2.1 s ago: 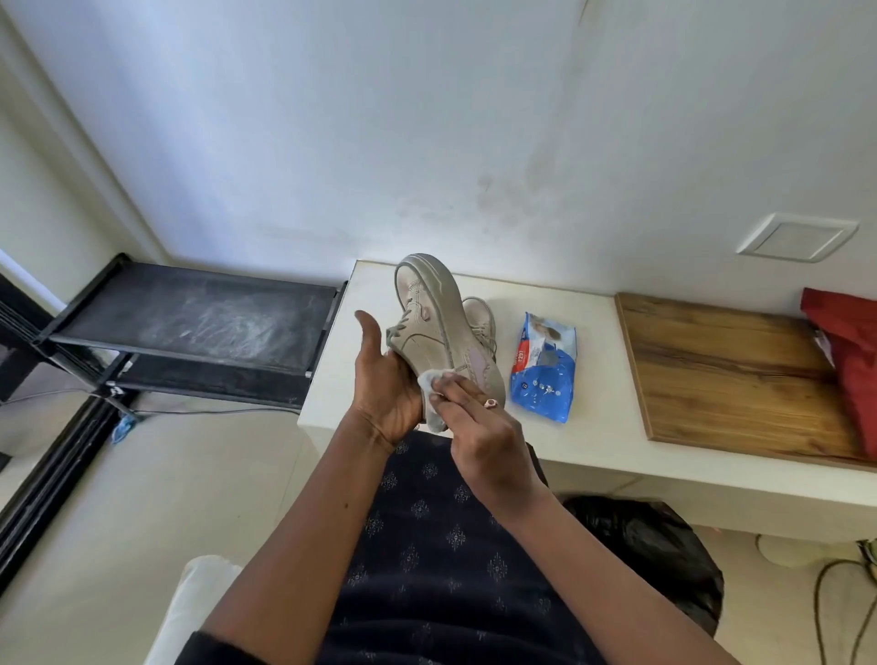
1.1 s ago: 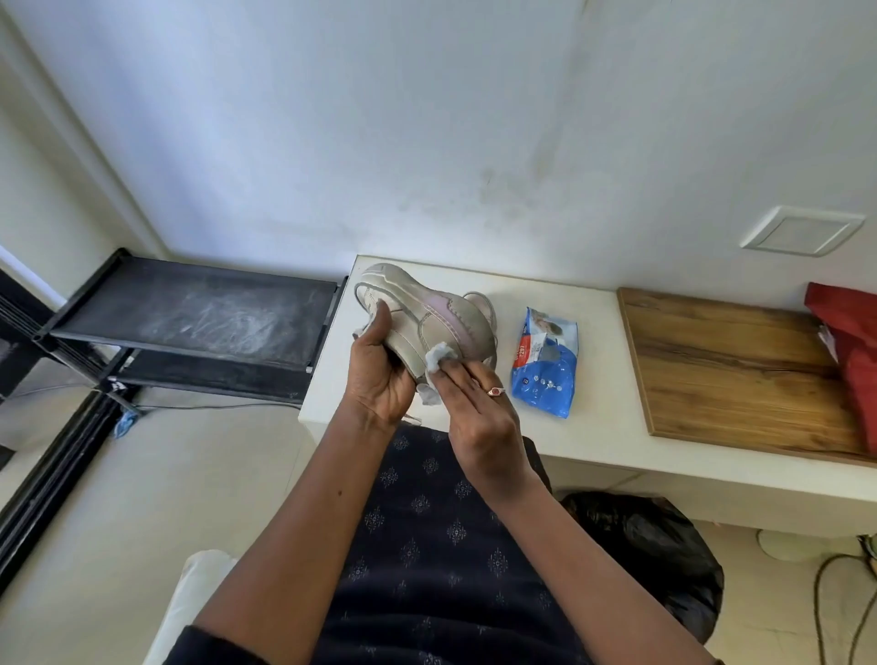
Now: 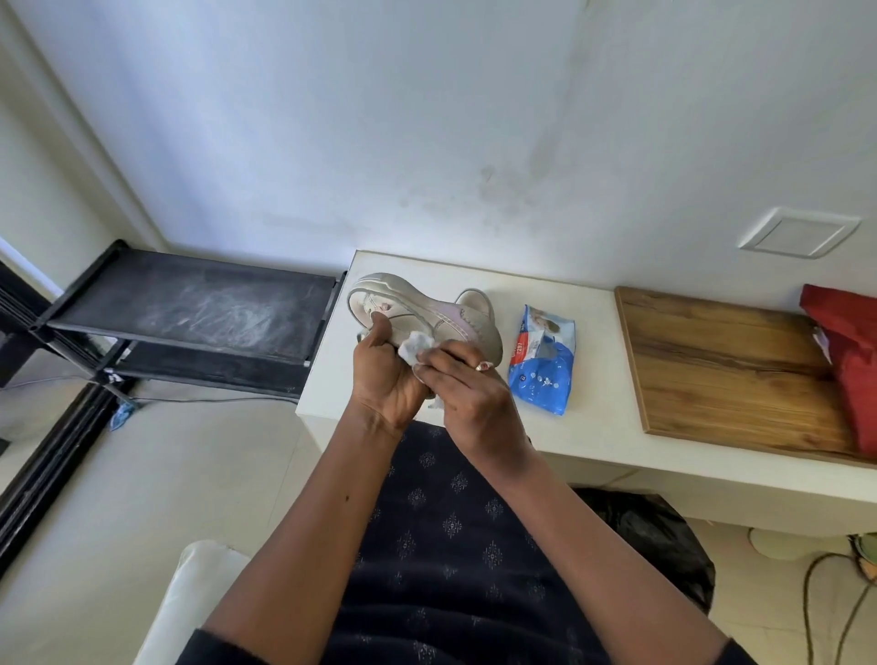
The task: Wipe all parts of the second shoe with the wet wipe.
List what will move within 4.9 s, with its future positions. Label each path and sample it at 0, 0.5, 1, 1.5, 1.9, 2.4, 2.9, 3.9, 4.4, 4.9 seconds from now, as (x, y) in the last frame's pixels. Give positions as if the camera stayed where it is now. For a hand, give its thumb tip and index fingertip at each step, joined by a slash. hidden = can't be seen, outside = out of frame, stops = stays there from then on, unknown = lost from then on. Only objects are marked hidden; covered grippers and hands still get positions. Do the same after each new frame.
beige sneaker with lilac trim: (426, 325) (410, 332) (412, 333) (419, 331) (406, 334) (420, 338) (405, 332) (419, 323) (426, 313) (404, 318)
white wet wipe: (415, 350) (463, 343) (446, 335) (426, 361) (421, 356) (434, 376) (419, 340) (437, 333) (455, 289) (453, 346)
left hand: (389, 303)/(463, 319) (378, 309)/(439, 311) (388, 312)/(447, 310) (382, 309)/(439, 310) (388, 317)/(456, 330) (388, 318)/(449, 316) (385, 325)/(449, 327) (398, 321)/(460, 324) (427, 327)/(451, 315) (381, 312)/(430, 311)
right hand: (444, 365)/(426, 355) (461, 363)/(450, 323) (456, 331)/(443, 299) (451, 378)/(424, 369) (422, 354)/(410, 363) (450, 380)/(432, 390) (422, 348)/(408, 353) (436, 345)/(429, 341) (462, 285)/(451, 275) (468, 360)/(456, 346)

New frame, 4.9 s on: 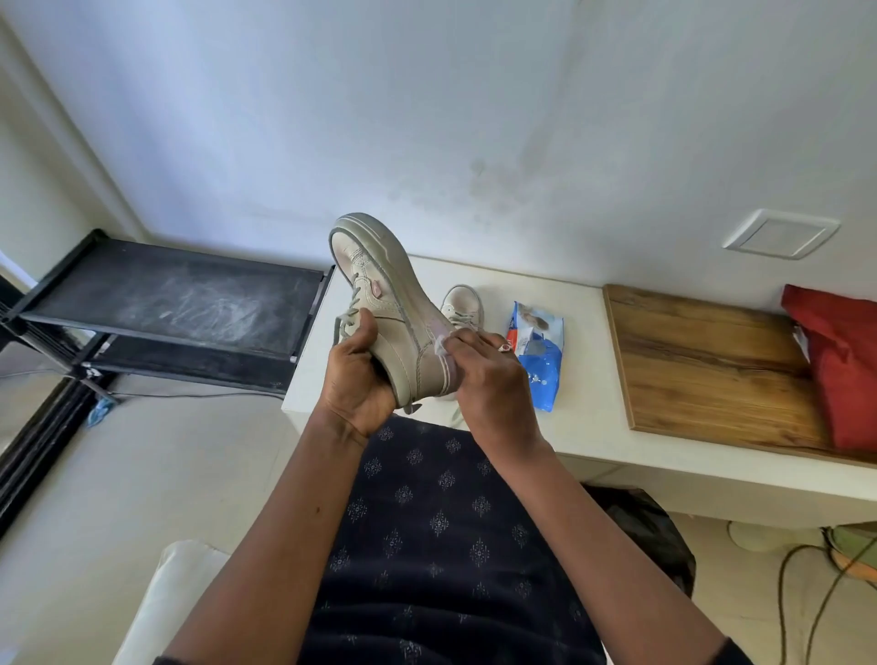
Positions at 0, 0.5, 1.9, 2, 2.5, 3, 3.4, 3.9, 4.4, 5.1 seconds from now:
beige sneaker with lilac trim: (393, 314) (406, 303) (419, 302) (425, 299) (433, 313) (442, 304) (441, 307) (444, 304) (455, 323) (422, 329)
white wet wipe: (443, 343) (432, 344) (494, 300) (465, 293) (457, 335) (433, 325) (452, 316) (429, 330) (463, 312) (451, 321)
left hand: (370, 308)/(420, 307) (371, 294)/(417, 282) (409, 275)/(441, 282) (384, 261)/(454, 277) (351, 273)/(467, 298) (362, 267)/(473, 304) (345, 267)/(467, 285) (382, 267)/(490, 320) (460, 348)/(492, 318) (488, 371)/(469, 372)
right hand: (458, 357)/(446, 343) (429, 365)/(414, 347) (496, 302)/(486, 287) (487, 300)/(468, 286) (486, 326)/(464, 324) (472, 320)/(449, 306) (478, 329)/(462, 319) (449, 310)/(434, 307) (496, 312)/(474, 302) (479, 324)/(454, 335)

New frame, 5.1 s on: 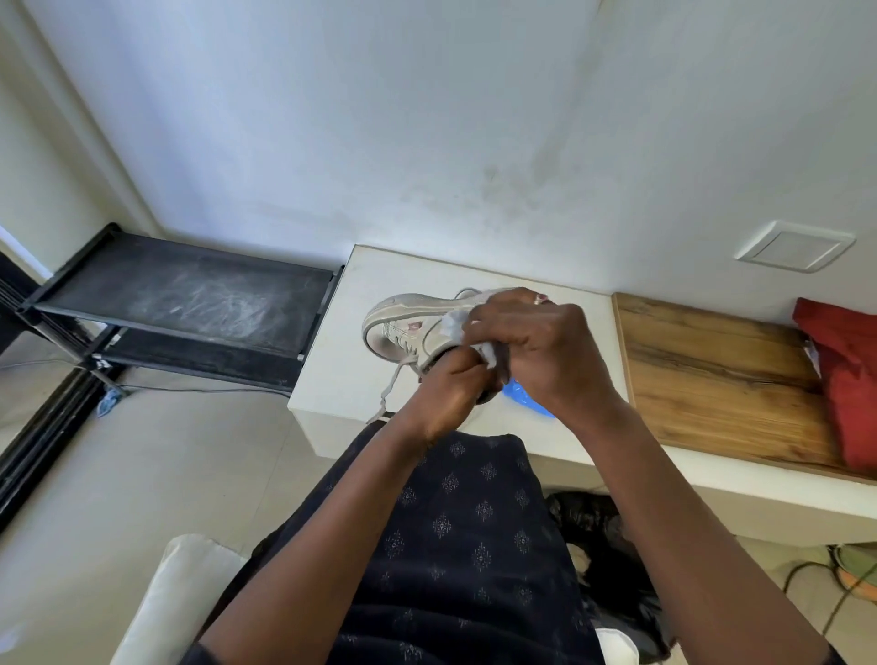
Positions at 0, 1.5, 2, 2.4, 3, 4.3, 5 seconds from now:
beige sneaker with lilac trim: (432, 333) (424, 327) (437, 329) (456, 324) (424, 320) (426, 349) (425, 335)
white wet wipe: (462, 326) (449, 298) (484, 271) (492, 268) (467, 315) (436, 363) (446, 348)
left hand: (496, 376)/(478, 377) (482, 373)/(462, 385) (473, 368)/(462, 380) (460, 344)/(457, 327) (389, 316)/(393, 308) (361, 307)/(431, 305) (333, 291)/(444, 290)
right hand: (489, 330)/(464, 340) (471, 286)/(438, 297) (525, 308)/(487, 282) (523, 305)/(486, 280) (480, 341)/(464, 311) (461, 373)/(448, 341) (453, 349)/(464, 326)

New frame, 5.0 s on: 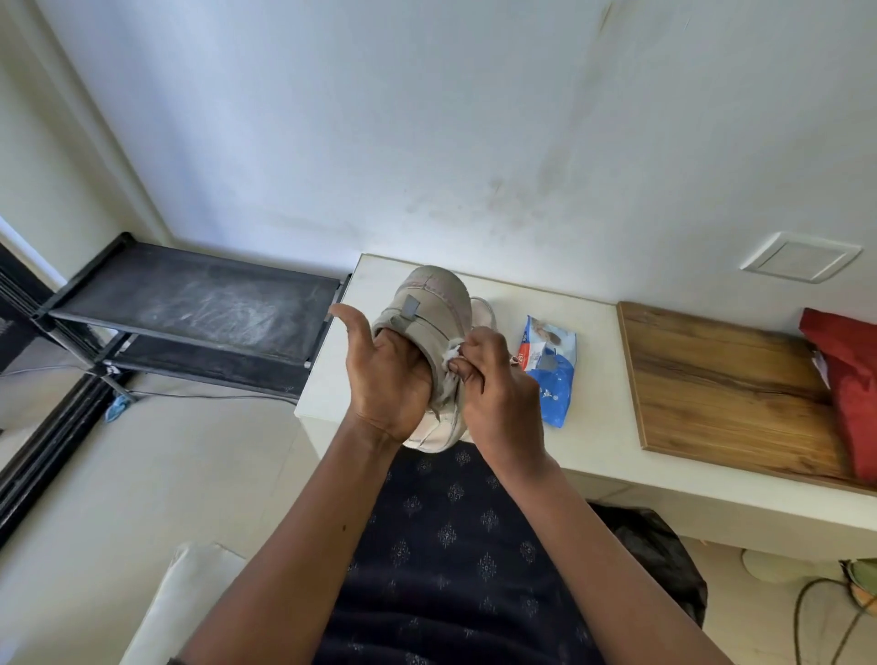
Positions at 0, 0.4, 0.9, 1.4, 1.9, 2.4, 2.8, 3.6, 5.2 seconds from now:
beige sneaker with lilac trim: (432, 343) (436, 327) (440, 312) (434, 322) (434, 308) (437, 303) (434, 313) (449, 321) hidden
white wet wipe: (452, 355) (443, 333) (423, 329) (419, 342) (434, 328) (431, 306) (465, 309) (459, 309) (402, 286)
left hand: (342, 299)/(450, 299) (361, 286)/(458, 313) (355, 292)/(436, 298) (356, 308)/(400, 294) (354, 303)/(387, 285) (363, 284)/(435, 290) (357, 302)/(450, 294) (387, 302)/(467, 305) unknown
right hand: (459, 357)/(470, 334) (449, 355)/(432, 339) (444, 345)/(417, 330) (442, 348)/(415, 352) (446, 355)/(423, 335) (433, 319)/(428, 297) (479, 325)/(457, 302) (471, 341)/(456, 319) (398, 329)/(381, 309)

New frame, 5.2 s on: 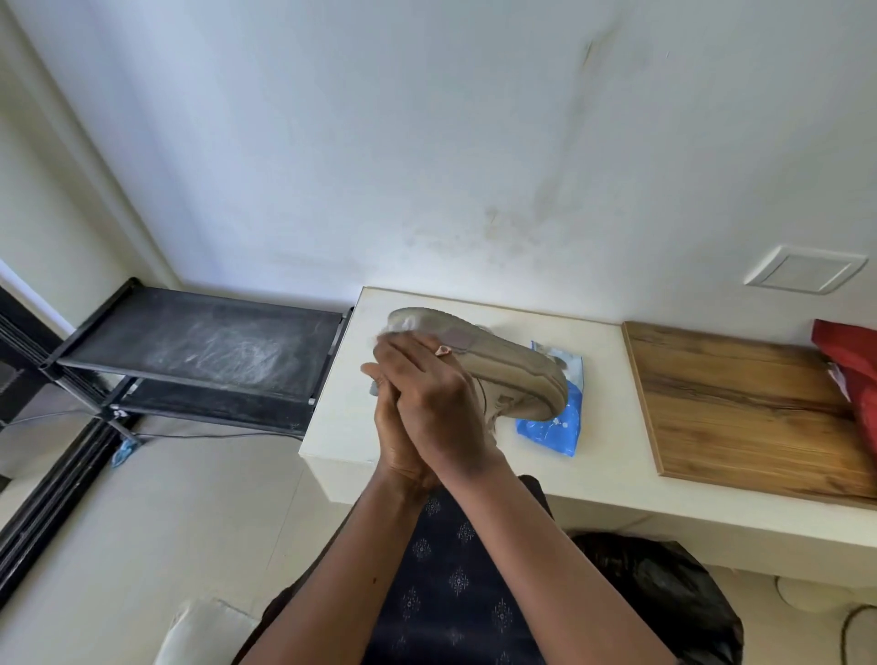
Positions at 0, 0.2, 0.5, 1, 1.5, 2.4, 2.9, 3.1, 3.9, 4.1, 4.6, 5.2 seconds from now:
beige sneaker with lilac trim: hidden (472, 362) (438, 371) (467, 370) (436, 364) (437, 364) (418, 351) (427, 359) (427, 373) stops
white wet wipe: (400, 326) (412, 318) (483, 342) (428, 331) (517, 338) (472, 380) (418, 351) (380, 368) (528, 356) (536, 355) (534, 353) (502, 328)
right hand: (398, 369)/(380, 350) (371, 362)/(398, 327) (508, 369)/(488, 347) (419, 358)/(415, 348) (538, 368)/(519, 344) (486, 371)/(470, 362) (426, 363)/(403, 356) (347, 393)/(357, 392) (549, 349)/(538, 333) (542, 367)/(544, 340) (548, 349)/(539, 333) (518, 334)/(502, 312)

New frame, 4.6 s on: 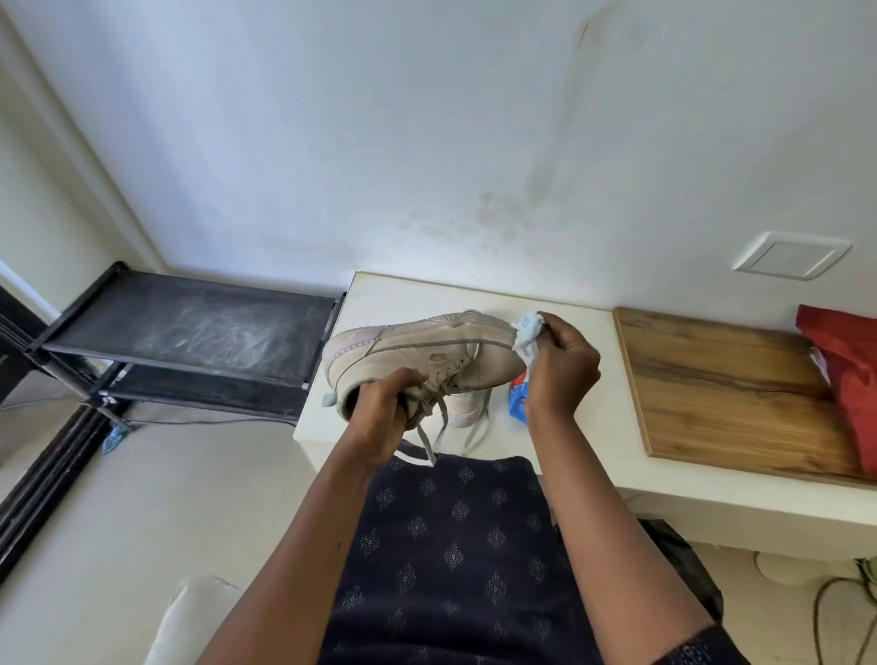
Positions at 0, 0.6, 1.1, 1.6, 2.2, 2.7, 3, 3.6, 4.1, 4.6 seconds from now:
beige sneaker with lilac trim: (423, 359) (419, 356) (411, 360) (428, 353) (417, 357) (418, 340) (416, 339) (429, 329) (434, 299) (429, 312)
white wet wipe: (528, 335) (496, 310) (473, 317) (405, 330) (482, 295) (464, 308) (471, 303) (449, 305) (393, 334) (477, 284)
left hand: (424, 375)/(422, 397) (433, 382)/(428, 406) (446, 394)/(436, 408) (451, 401)/(456, 364) (455, 394)/(452, 411) (361, 358)/(446, 355) (348, 343)/(447, 330) (342, 323)/(430, 310) (335, 298)/(439, 322) (350, 302)/(444, 298)
right hand: (541, 331)/(533, 315) (512, 315)/(496, 294) (480, 328)/(469, 306) (447, 367)/(398, 336) (507, 327)/(477, 294) (488, 337)/(457, 313) (481, 340)/(458, 304) (473, 321)/(445, 316) (421, 356)/(395, 358) (502, 315)/(474, 292)

